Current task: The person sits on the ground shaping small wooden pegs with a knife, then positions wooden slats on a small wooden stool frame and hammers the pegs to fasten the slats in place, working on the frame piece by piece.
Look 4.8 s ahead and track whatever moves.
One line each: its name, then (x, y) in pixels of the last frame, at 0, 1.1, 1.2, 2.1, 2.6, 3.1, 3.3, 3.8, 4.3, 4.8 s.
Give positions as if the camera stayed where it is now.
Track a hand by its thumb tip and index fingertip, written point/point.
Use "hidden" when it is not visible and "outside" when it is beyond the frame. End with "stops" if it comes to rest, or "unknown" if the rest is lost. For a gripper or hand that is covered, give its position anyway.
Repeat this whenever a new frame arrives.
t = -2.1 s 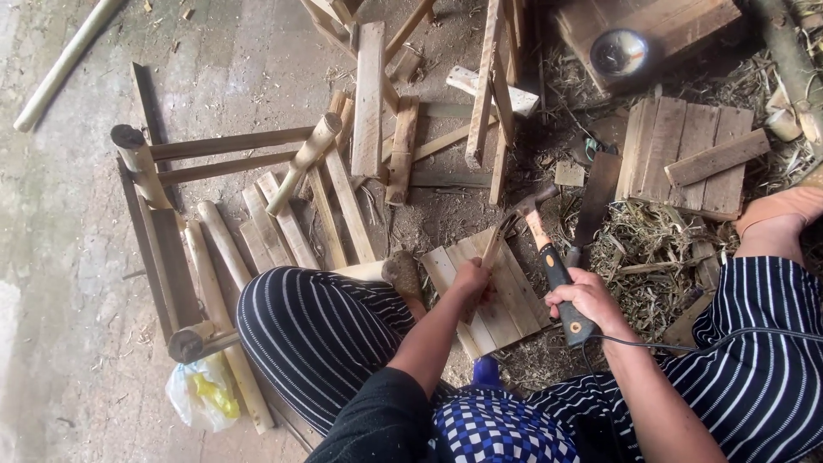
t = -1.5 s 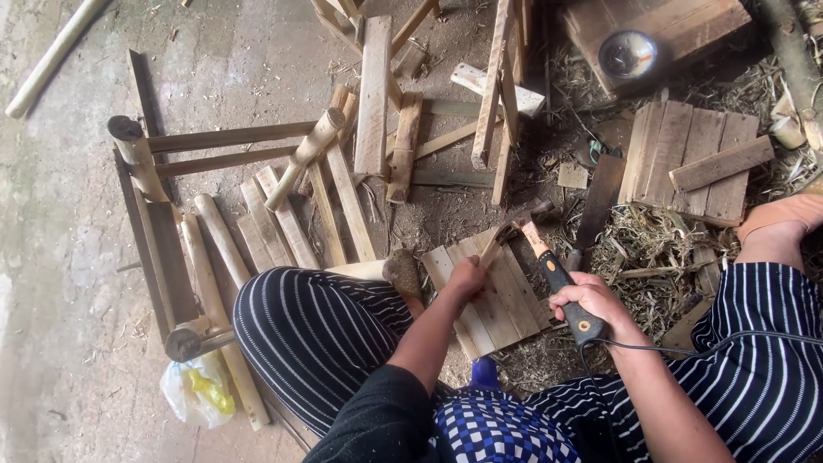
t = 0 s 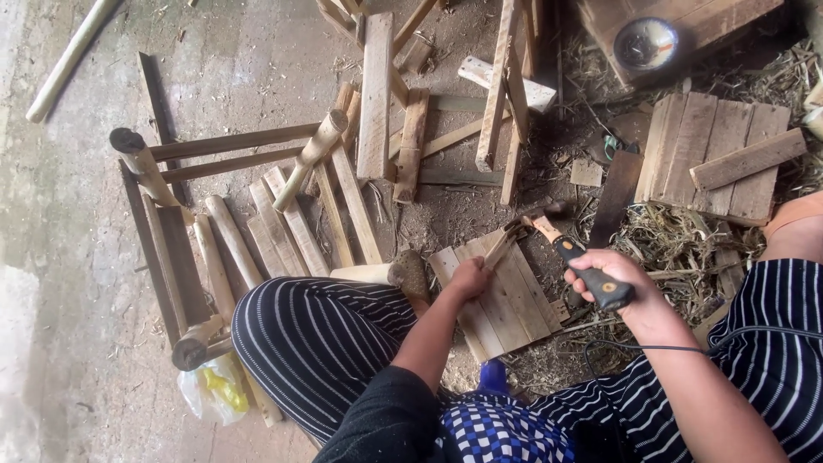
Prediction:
claw hammer with black grip: (567, 251) (551, 275) (559, 269) (575, 263) (561, 276) (578, 279) (572, 283) (563, 282) (570, 277) (560, 275)
thin wooden slat with nail holes: (489, 261) (488, 264) (488, 263) (489, 264) (493, 267) (481, 266) (480, 262) (484, 238) (487, 226) (480, 220)
left hand: (492, 272)/(488, 277) (489, 273)/(489, 277) (489, 272)/(489, 277) (491, 275)/(490, 280) (497, 273)/(495, 263) (468, 248)/(481, 249) (464, 243)/(478, 253) (478, 238)/(478, 218) (467, 208)/(471, 211) (462, 202)/(461, 203)
right hand: (577, 259)/(574, 262) (555, 293)/(550, 293) (568, 278)/(563, 278) (594, 267)/(578, 246) (556, 306)/(569, 268) (578, 322)/(581, 275) (573, 326)/(577, 276) (562, 325)/(567, 280) (573, 327)/(576, 274) (570, 332)/(566, 277)

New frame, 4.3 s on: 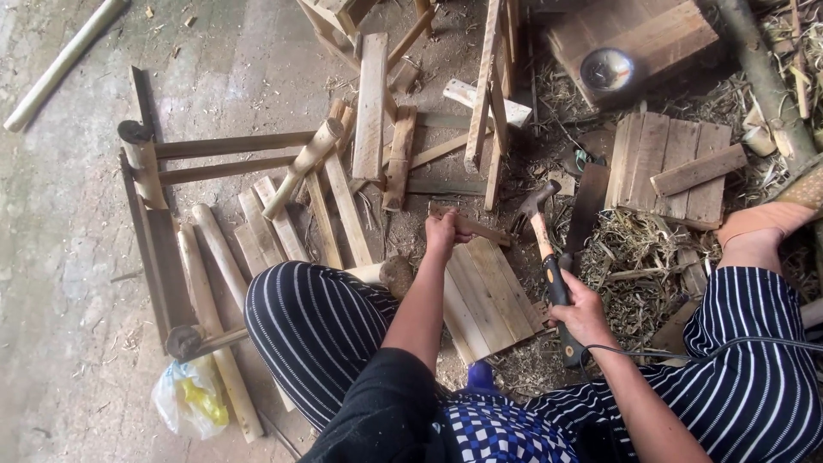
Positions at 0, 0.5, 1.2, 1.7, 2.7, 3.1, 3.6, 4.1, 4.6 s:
claw hammer with black grip: (550, 268) (541, 265) (555, 265) (560, 259) (551, 267) (542, 291) (558, 287) stops
thin wooden slat with nail holes: (472, 226) (465, 221) (469, 221) (467, 219) (464, 220) (460, 234) (464, 244) stops
left hand: (453, 210)/(457, 213) (448, 204)/(447, 206) (455, 205)/(454, 204) (455, 202)/(455, 201) (449, 203)/(450, 207) (442, 217)/(446, 222) (447, 226)/(452, 227) (456, 217)/(452, 217) (456, 221)/(454, 222)
right hand: (555, 313)/(556, 265) (552, 318)/(547, 268) (565, 305)/(560, 261) (578, 295)/(567, 259) (568, 307)/(555, 271) (559, 332)/(542, 308) (582, 337)/(578, 320) (589, 326)/(572, 300) (564, 327)/(562, 301)

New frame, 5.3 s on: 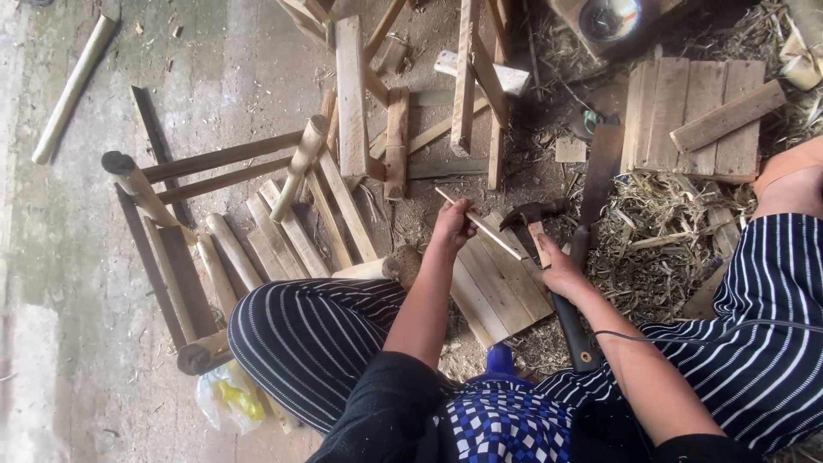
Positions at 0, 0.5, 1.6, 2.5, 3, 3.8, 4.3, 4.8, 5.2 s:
claw hammer with black grip: (554, 280) (553, 286) (553, 286) (553, 286) (553, 286) (549, 270) (562, 267) (576, 283) (572, 297)
thin wooden slat with nail holes: (480, 224) (489, 225) (485, 226) (486, 220) (481, 223) (458, 217) (466, 207) (492, 194) (491, 193)
left hand: (470, 200)/(464, 201) (474, 198)/(466, 209) (475, 189)/(468, 196) (473, 185)/(476, 193) (464, 179)/(471, 191) (434, 184)/(446, 192) (457, 168)/(476, 173) (495, 169)/(508, 167) (492, 164)/(509, 168)
right hand: (536, 275)/(537, 239) (531, 264)/(533, 236) (523, 280)/(519, 256) (531, 267)/(533, 268) (528, 267)/(521, 273) (535, 275)/(543, 265) (560, 296)/(549, 274) (576, 312)/(558, 278) (577, 330)/(554, 303)

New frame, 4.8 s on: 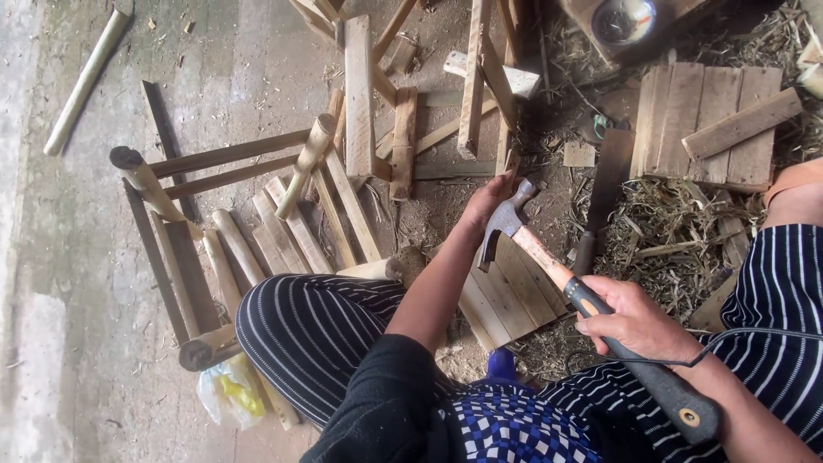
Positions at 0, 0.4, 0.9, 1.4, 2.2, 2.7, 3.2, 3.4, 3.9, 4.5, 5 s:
claw hammer with black grip: (583, 298) (579, 313) (582, 324) (589, 317) (568, 328) (557, 330) (550, 329) (548, 327) (554, 327) (576, 320) (600, 318)
thin wooden slat with nail holes: (499, 203) (497, 202) (493, 206) (514, 202) (496, 194) (482, 208) (472, 209) (468, 208) (465, 215) (498, 190) (525, 198)
left hand: (502, 178)/(516, 176) (500, 174)/(516, 177) (496, 176)/(513, 179) (508, 213)/(523, 198) (497, 193)/(507, 195) (483, 192)/(493, 204) (475, 197)/(486, 207) (468, 198)/(482, 209) (466, 206)/(479, 212) (500, 194)/(508, 202) (514, 201)/(535, 211)
right hand: (582, 328)/(564, 293) (583, 347)/(560, 318) (584, 358)/(557, 304) (588, 351)/(567, 295) (576, 358)/(553, 316) (566, 356)/(548, 311) (553, 348)/(538, 312) (554, 350)/(538, 310) (557, 349)/(539, 312) (581, 352)/(553, 300) (606, 350)/(575, 301)

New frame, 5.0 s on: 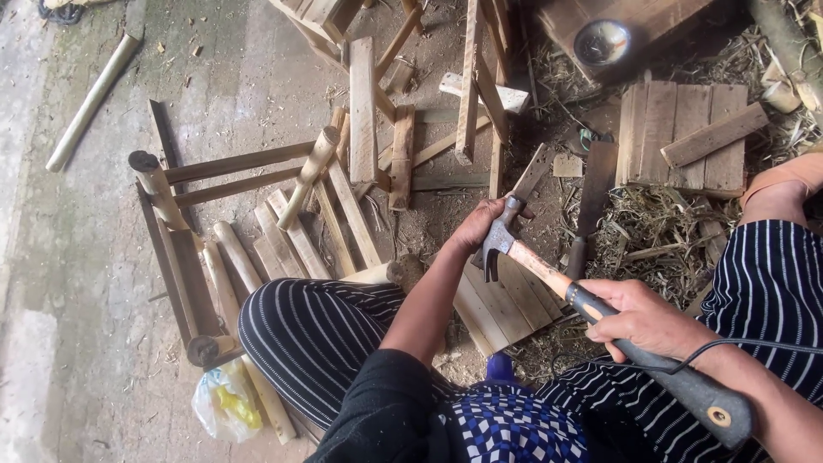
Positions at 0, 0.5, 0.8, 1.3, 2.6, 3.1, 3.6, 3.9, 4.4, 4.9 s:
claw hammer with black grip: (589, 305) (614, 303) (579, 284) (574, 274) (571, 259) stops
thin wooden slat with nail holes: (517, 199) (492, 200) (475, 215) (466, 230) (489, 211) (494, 213) (489, 222) (463, 225) (411, 233) (403, 228)
left hand: (507, 202)/(526, 212) (486, 187)/(511, 206) (479, 205)/(493, 207) (476, 232)/(474, 232) (495, 213)/(500, 203) (496, 209)/(500, 198) (453, 184)/(456, 183) (422, 174)/(430, 174) (381, 163)/(382, 154) (374, 137)/(389, 144)
right hand: (596, 335)/(565, 291) (614, 322)/(592, 291) (576, 305)/(566, 283) (566, 285)/(561, 277) (532, 246)/(525, 245) (529, 251)/(530, 254) (531, 251)/(530, 253) (532, 255)/(527, 250) (513, 257)/(506, 248) (510, 259)/(511, 258)

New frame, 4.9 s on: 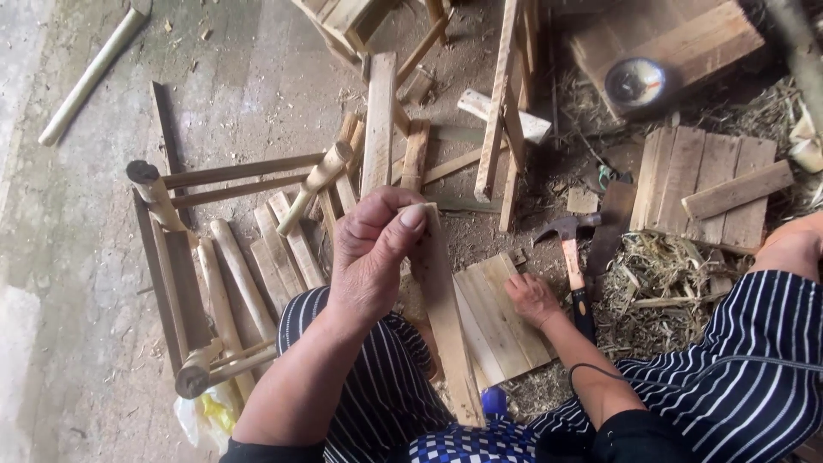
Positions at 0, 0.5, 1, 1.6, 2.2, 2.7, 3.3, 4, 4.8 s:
thin wooden slat with nail holes: (444, 315) (452, 287) (507, 239) (546, 204) (575, 235) (590, 242) (597, 254) (651, 234) (665, 260)
left hand: (422, 210)/(434, 213) (443, 201)/(456, 211) (472, 177)/(473, 188) (437, 159)/(440, 165) (457, 210)/(467, 205) (475, 243)/(483, 239) (488, 244)/(495, 245) (477, 293)/(468, 273) (472, 291)/(452, 272)
right hand: (516, 288)/(517, 287) (631, 145)/(629, 140) (672, 71)/(665, 70) (687, 258)/(658, 227) (691, 267)/(674, 250) (706, 259)/(694, 254) (709, 258)/(701, 252) (731, 258)/(734, 250) (687, 288)/(693, 276)

